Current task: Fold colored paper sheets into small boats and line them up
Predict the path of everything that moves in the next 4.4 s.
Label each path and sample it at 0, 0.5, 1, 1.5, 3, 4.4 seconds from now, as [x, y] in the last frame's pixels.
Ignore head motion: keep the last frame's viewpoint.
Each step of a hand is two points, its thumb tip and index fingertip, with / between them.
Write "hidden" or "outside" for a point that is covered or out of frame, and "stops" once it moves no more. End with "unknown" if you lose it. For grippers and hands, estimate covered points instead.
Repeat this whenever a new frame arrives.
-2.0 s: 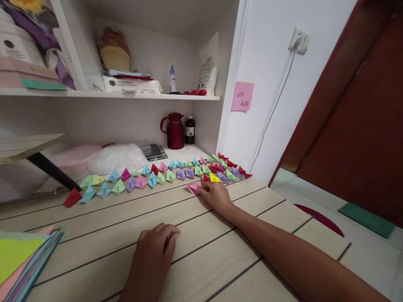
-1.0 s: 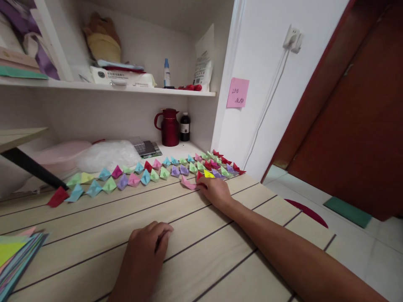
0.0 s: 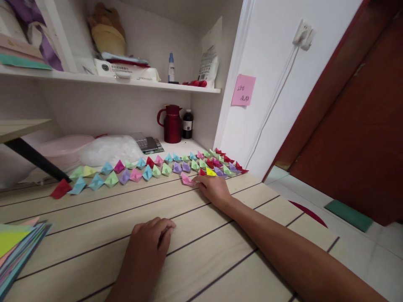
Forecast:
yellow paper sheet: [9, 241] [9, 241] [9, 241] [9, 241] [9, 241] [24, 231]
left hand: [169, 230]/[176, 232] [170, 231]/[177, 233] [171, 232]/[179, 232] [172, 233]/[180, 233] outside/[3, 276] outside
right hand: [200, 184]/[194, 182] [199, 182]/[198, 184] [199, 182]/[199, 182] [208, 168]/[204, 170] [175, 226]/[170, 221] [168, 229]/[165, 218]

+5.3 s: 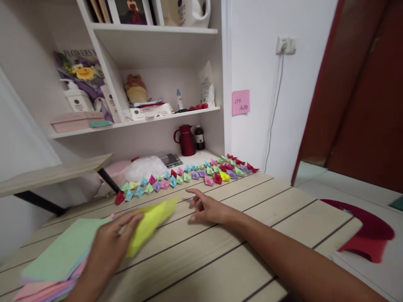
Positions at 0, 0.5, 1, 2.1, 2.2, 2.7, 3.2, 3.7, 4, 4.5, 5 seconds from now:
yellow paper sheet: [150, 224] [184, 218] [172, 219] [185, 218] [185, 218] [184, 216] [187, 210] [181, 210] [181, 208] [183, 214] [182, 209]
left hand: [142, 218]/[142, 217] [181, 208]/[180, 204] [176, 213]/[173, 204] [186, 215]/[187, 206] [181, 209]/[183, 204] [170, 207]/[169, 202] [184, 212]/[174, 197] [181, 212]/[173, 202] [180, 211]/[175, 208] [171, 207]/[170, 205] [170, 207]/[168, 203]
right hand: [191, 222]/[186, 193] [198, 185]/[189, 196] [194, 213]/[188, 196] [196, 192]/[198, 193] [199, 188]/[194, 187] [192, 212]/[187, 205] [193, 201]/[193, 200] [192, 207]/[188, 199] [193, 204]/[194, 203] [193, 201]/[200, 198] [194, 206]/[192, 200]

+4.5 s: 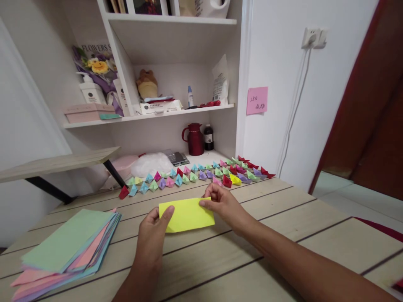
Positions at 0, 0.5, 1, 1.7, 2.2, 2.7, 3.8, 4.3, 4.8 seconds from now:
yellow paper sheet: [187, 215] [184, 210] [183, 208] [186, 209] [190, 230] [198, 227] [197, 223] [195, 213] [203, 223]
left hand: [175, 207]/[173, 205] [174, 207]/[172, 203] [171, 210]/[170, 204] [165, 213]/[168, 221] [170, 226]/[185, 221] [180, 234]/[194, 229] [193, 238]/[204, 236] [191, 235]/[205, 233] [200, 246]/[214, 246]
right hand: [199, 203]/[208, 200] [200, 209]/[198, 202] [202, 201]/[209, 201] [200, 205]/[207, 206] [211, 236]/[210, 239] [216, 242]/[200, 227] [213, 221]/[210, 222] [211, 217]/[211, 215] [211, 216]/[213, 214]

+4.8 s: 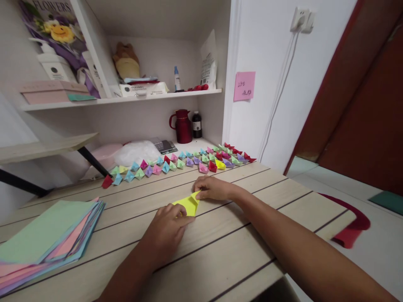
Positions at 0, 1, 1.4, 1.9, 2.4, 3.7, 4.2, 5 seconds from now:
yellow paper sheet: [188, 206] [192, 203] [193, 204] [190, 208] [190, 208] [194, 198] [201, 209] [196, 209]
left hand: [184, 226]/[197, 225] [177, 222]/[198, 212] [177, 222]/[198, 215] [176, 222]/[197, 215] [195, 231]/[195, 210] [163, 196]/[167, 204] [186, 217]/[196, 208] [186, 221]/[190, 219]
right hand: [196, 199]/[197, 197] [201, 186]/[201, 182] [202, 196]/[204, 191] [199, 212]/[200, 201] [194, 201]/[188, 195] [188, 199]/[191, 200] [196, 210]/[198, 209] [202, 195]/[195, 198]

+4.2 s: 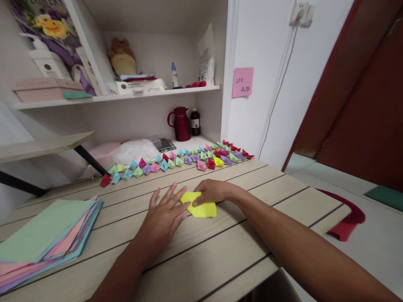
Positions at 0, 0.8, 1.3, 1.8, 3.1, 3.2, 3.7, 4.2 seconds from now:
yellow paper sheet: [199, 206] [194, 206] [193, 206] [187, 206] [188, 206] [188, 205] [184, 208] [185, 209]
left hand: [184, 214]/[194, 205] [184, 218]/[189, 215] [183, 218]/[189, 217] [176, 223]/[189, 221] [175, 227]/[192, 217] [175, 227]/[192, 218] [177, 229]/[192, 221] [182, 229]/[194, 223]
right hand: [194, 207]/[197, 206] [200, 192]/[193, 195] [203, 207]/[193, 204] [194, 200]/[199, 197] [201, 201]/[200, 192] [205, 195]/[202, 189] [189, 211]/[189, 201] [189, 218]/[182, 202]

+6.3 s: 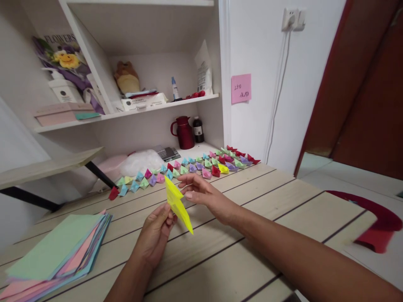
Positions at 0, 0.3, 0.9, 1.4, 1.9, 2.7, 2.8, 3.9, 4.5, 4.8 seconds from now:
yellow paper sheet: [178, 206] [184, 210] [186, 206] [191, 218] [192, 226] [195, 231] [196, 234] [195, 234] stops
left hand: [173, 205]/[171, 217] [177, 208]/[176, 213] [176, 207]/[177, 215] [182, 212]/[183, 218] [180, 212]/[184, 206] [184, 225]/[191, 220] [184, 225]/[193, 223] [183, 228]/[186, 228] [186, 221]/[186, 208] [185, 226]/[188, 211]
right hand: [185, 196]/[179, 181] [183, 201]/[178, 192] [188, 211]/[176, 193] [192, 216]/[184, 198] [195, 217]/[193, 213] [206, 220]/[196, 224] [204, 224]/[197, 227] [197, 227]/[202, 222] [198, 230]/[200, 220] [199, 230]/[200, 220]

